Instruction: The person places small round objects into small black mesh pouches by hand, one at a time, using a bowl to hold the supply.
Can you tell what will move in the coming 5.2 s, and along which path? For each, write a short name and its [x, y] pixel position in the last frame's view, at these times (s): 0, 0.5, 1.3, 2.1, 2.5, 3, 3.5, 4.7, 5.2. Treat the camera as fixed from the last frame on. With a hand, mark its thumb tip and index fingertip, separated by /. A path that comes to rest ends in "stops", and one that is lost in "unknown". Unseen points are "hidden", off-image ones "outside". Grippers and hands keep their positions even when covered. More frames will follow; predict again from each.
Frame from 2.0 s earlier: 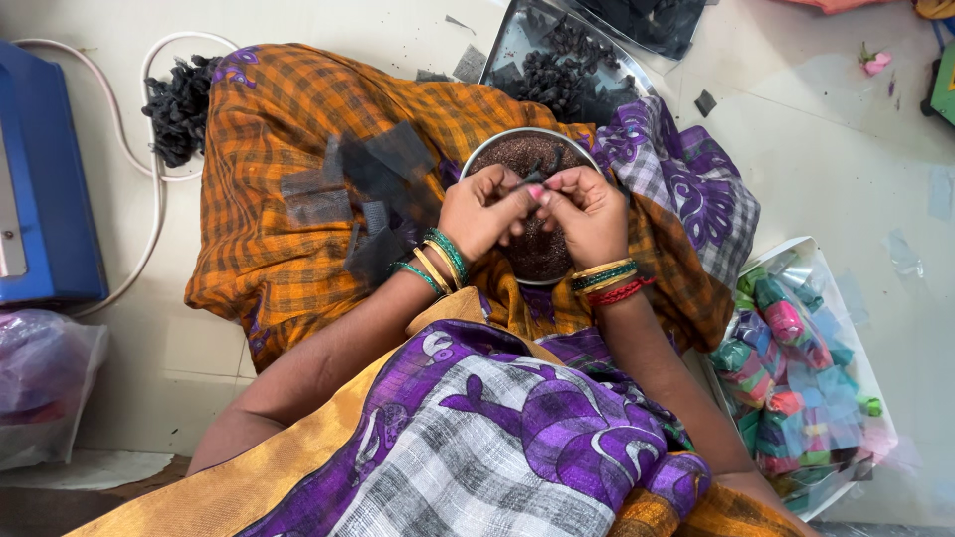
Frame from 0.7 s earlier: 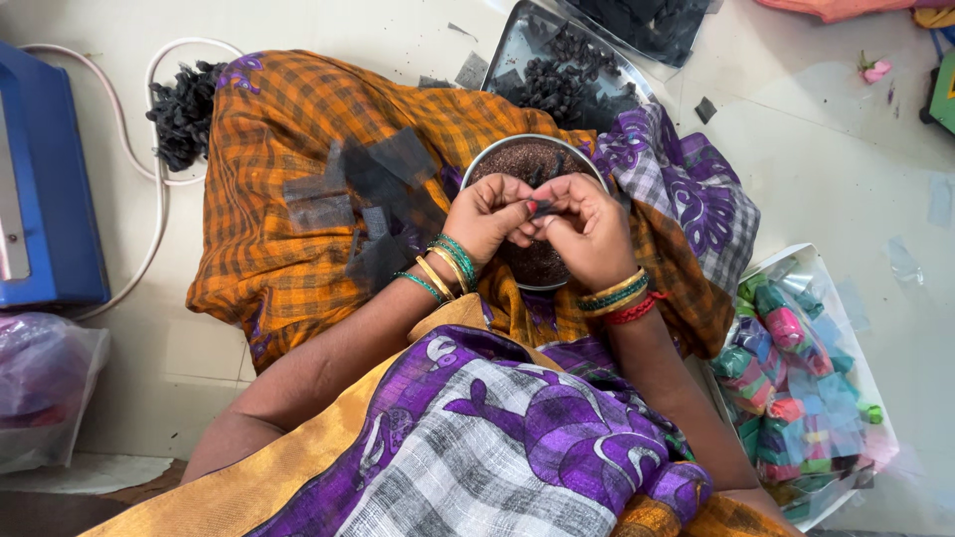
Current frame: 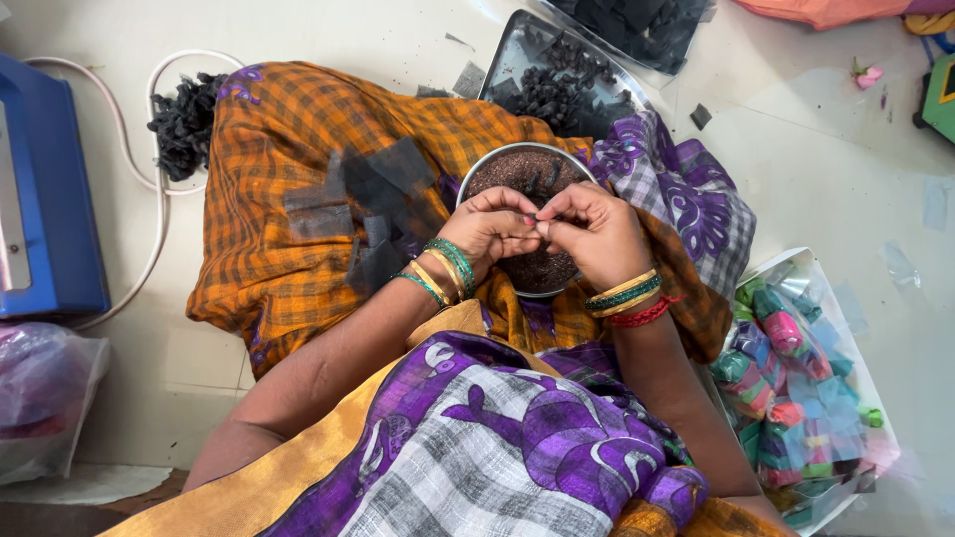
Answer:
black mesh pouch: [540, 228] [533, 220] [533, 205] [553, 247] [550, 233] [559, 233] [547, 232] [551, 232] [557, 238]
left hand: [526, 216]/[527, 208] [522, 218]/[521, 212] [525, 210]/[539, 213] [549, 249]/[540, 263] [542, 237]/[541, 253] [541, 228]/[533, 219] [513, 188]/[530, 215] [549, 232]/[543, 255] [546, 234]/[544, 248]
right hand: [542, 223]/[543, 218] [533, 223]/[539, 222] [539, 216]/[537, 209] [560, 252]/[554, 242] [554, 243]/[554, 225] [570, 229]/[566, 221] [564, 221]/[558, 219] [560, 220]/[562, 230] [589, 198]/[570, 246]

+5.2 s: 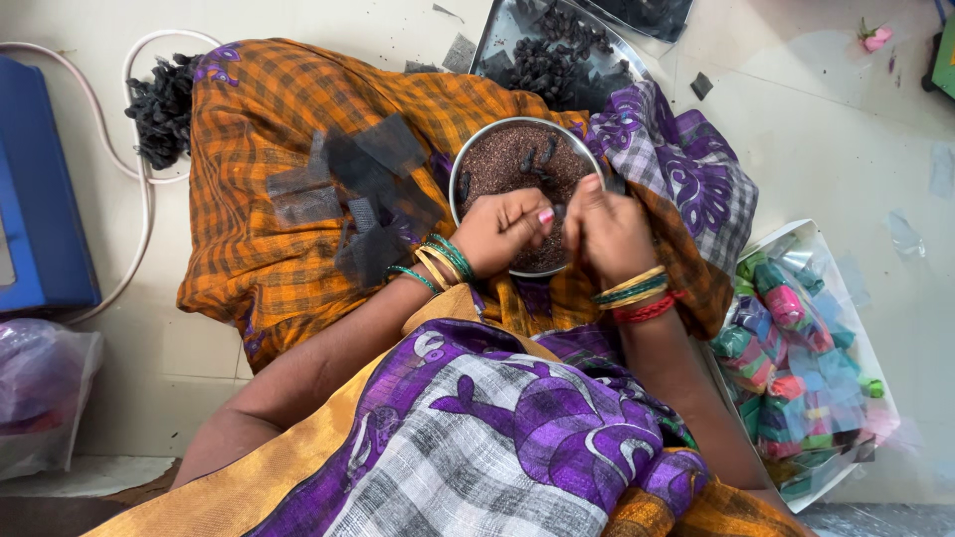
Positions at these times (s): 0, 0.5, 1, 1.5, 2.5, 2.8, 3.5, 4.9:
left hand: [546, 214]/[544, 229] [543, 211]/[540, 230] [560, 200]/[538, 232] [573, 282]/[560, 271] [529, 185]/[533, 189] [523, 175]/[524, 177] [528, 187]/[536, 185] [515, 187]/[520, 180]
right hand: [591, 176]/[572, 226] [557, 196]/[557, 200] [585, 152]/[598, 181] [494, 158]/[499, 133] [553, 187]/[555, 193] [553, 246]/[562, 224] [535, 178]/[537, 177] [554, 181]/[547, 174]

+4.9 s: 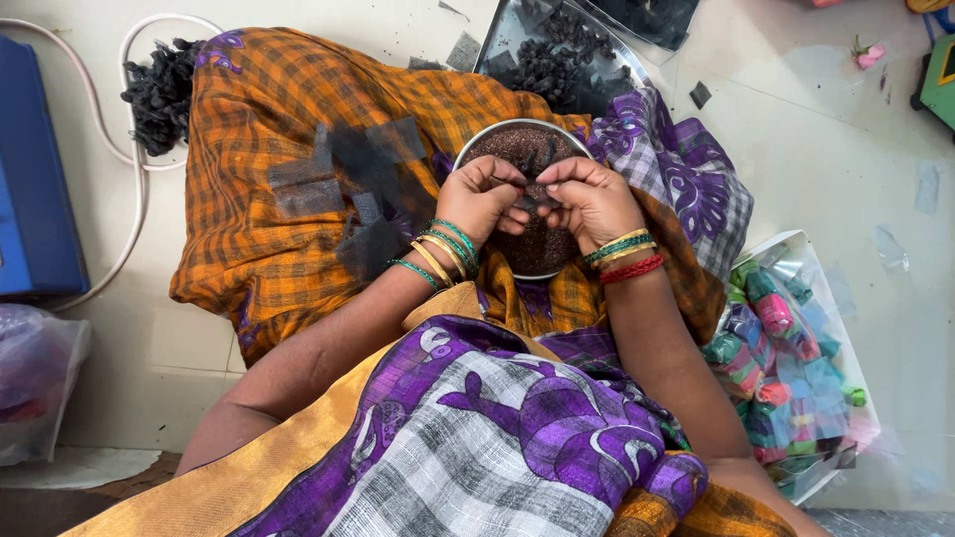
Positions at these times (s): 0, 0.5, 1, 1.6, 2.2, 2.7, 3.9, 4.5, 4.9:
black mesh pouch: [534, 192] [538, 190] [541, 198] [524, 192] [532, 173] [525, 182] hidden [541, 212] [544, 204]
left hand: [515, 188]/[520, 181] [522, 204]/[535, 178] [527, 199]/[532, 191] [510, 186]/[482, 133] [526, 186]/[551, 168] [514, 184]/[531, 185] [543, 220]/[542, 225] [536, 214]/[534, 231] [543, 204]/[549, 215]
right hand: [554, 184]/[548, 177] [550, 188]/[545, 179] [546, 196]/[537, 180] [528, 195]/[522, 174] [542, 170]/[557, 163] [535, 202]/[532, 190] [555, 200]/[556, 224] [548, 217]/[542, 200] [554, 195]/[558, 203]

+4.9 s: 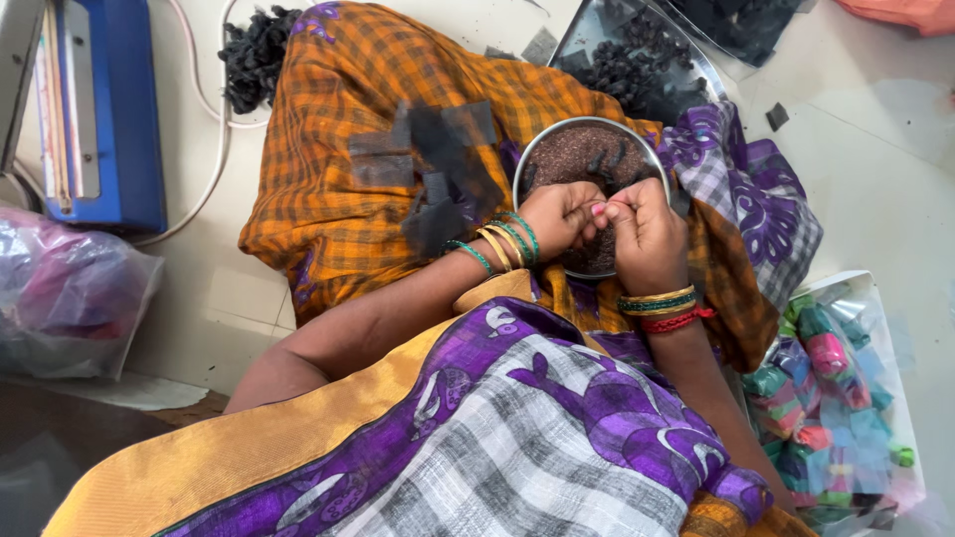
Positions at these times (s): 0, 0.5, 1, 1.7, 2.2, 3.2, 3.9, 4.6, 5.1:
left hand: [598, 208]/[601, 219] [603, 233]/[598, 232] [597, 214]/[587, 230] [602, 296]/[598, 285] [595, 294]/[614, 259] [539, 136]/[584, 190] [564, 176]/[565, 168] [561, 193]/[573, 181] [560, 188]/[572, 180]
right hand: [614, 199]/[617, 207] [622, 190]/[607, 226] [612, 204]/[608, 205] [542, 185]/[537, 159] [486, 192]/[482, 184] [614, 193]/[594, 181] [584, 237]/[584, 238] [580, 186]/[580, 179] [592, 226]/[605, 144]

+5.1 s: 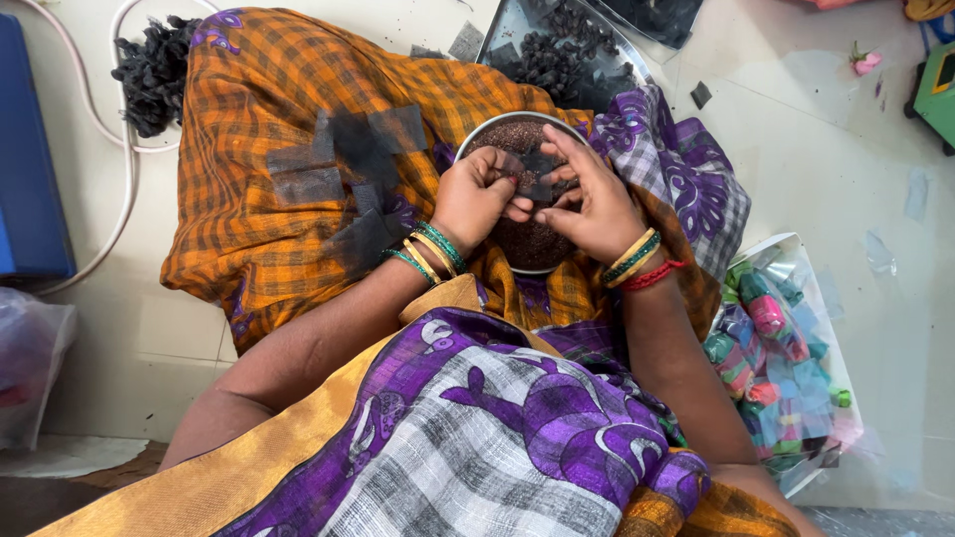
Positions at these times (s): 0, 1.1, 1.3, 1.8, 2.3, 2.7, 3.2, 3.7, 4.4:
left hand: [511, 179]/[522, 169] [521, 190]/[530, 174] [520, 190]/[528, 178] [526, 188]/[522, 161] [514, 173]/[501, 128] [527, 182]/[545, 173] [521, 171]/[540, 158] [526, 179]/[537, 179] [509, 151]/[515, 155]
right hand: [545, 215]/[550, 131] [548, 185]/[543, 166] [544, 181]/[543, 174] [541, 182]/[533, 172] [542, 175]/[545, 173] [551, 170]/[555, 160] [539, 175]/[545, 167] [545, 193]/[552, 162] [551, 192]/[556, 179]

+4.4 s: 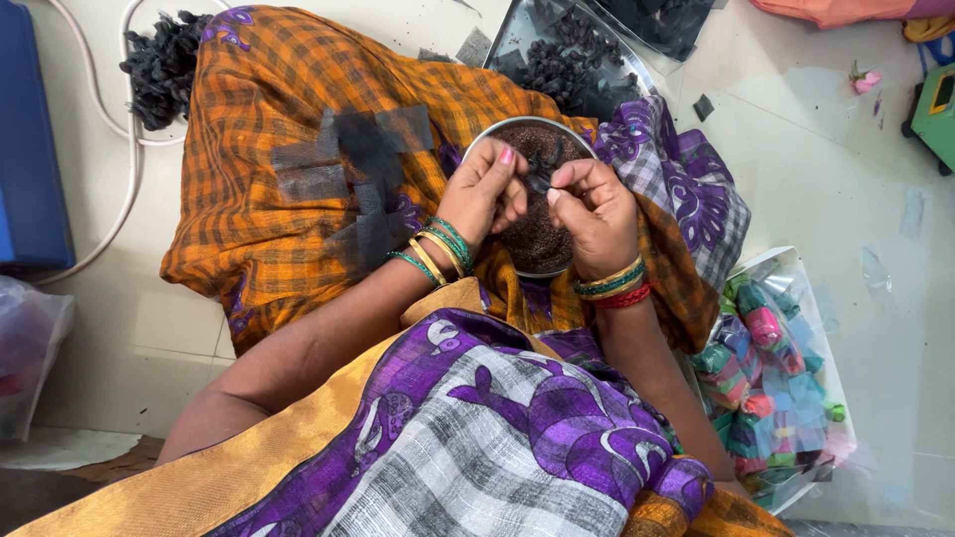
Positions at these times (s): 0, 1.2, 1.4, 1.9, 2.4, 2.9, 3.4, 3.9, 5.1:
black mesh pouch: [540, 185] hidden hidden [551, 192] [555, 198] [557, 197] [559, 197] [556, 205] hidden
left hand: [512, 152]/[518, 157] [561, 216]/[562, 220] [579, 218]/[564, 235] [547, 184]/[537, 205] [546, 199]/[542, 221] [546, 218]/[556, 211] [544, 198]/[547, 205] [547, 202]/[540, 218] [576, 249]/[555, 239]
right hand: [554, 193]/[559, 181] [597, 164]/[527, 171] [637, 136]/[553, 151] [552, 199]/[557, 187] [567, 192]/[558, 205] [578, 187]/[571, 224] [567, 205]/[572, 171] [564, 202]/[553, 211] [422, 159]/[436, 158]

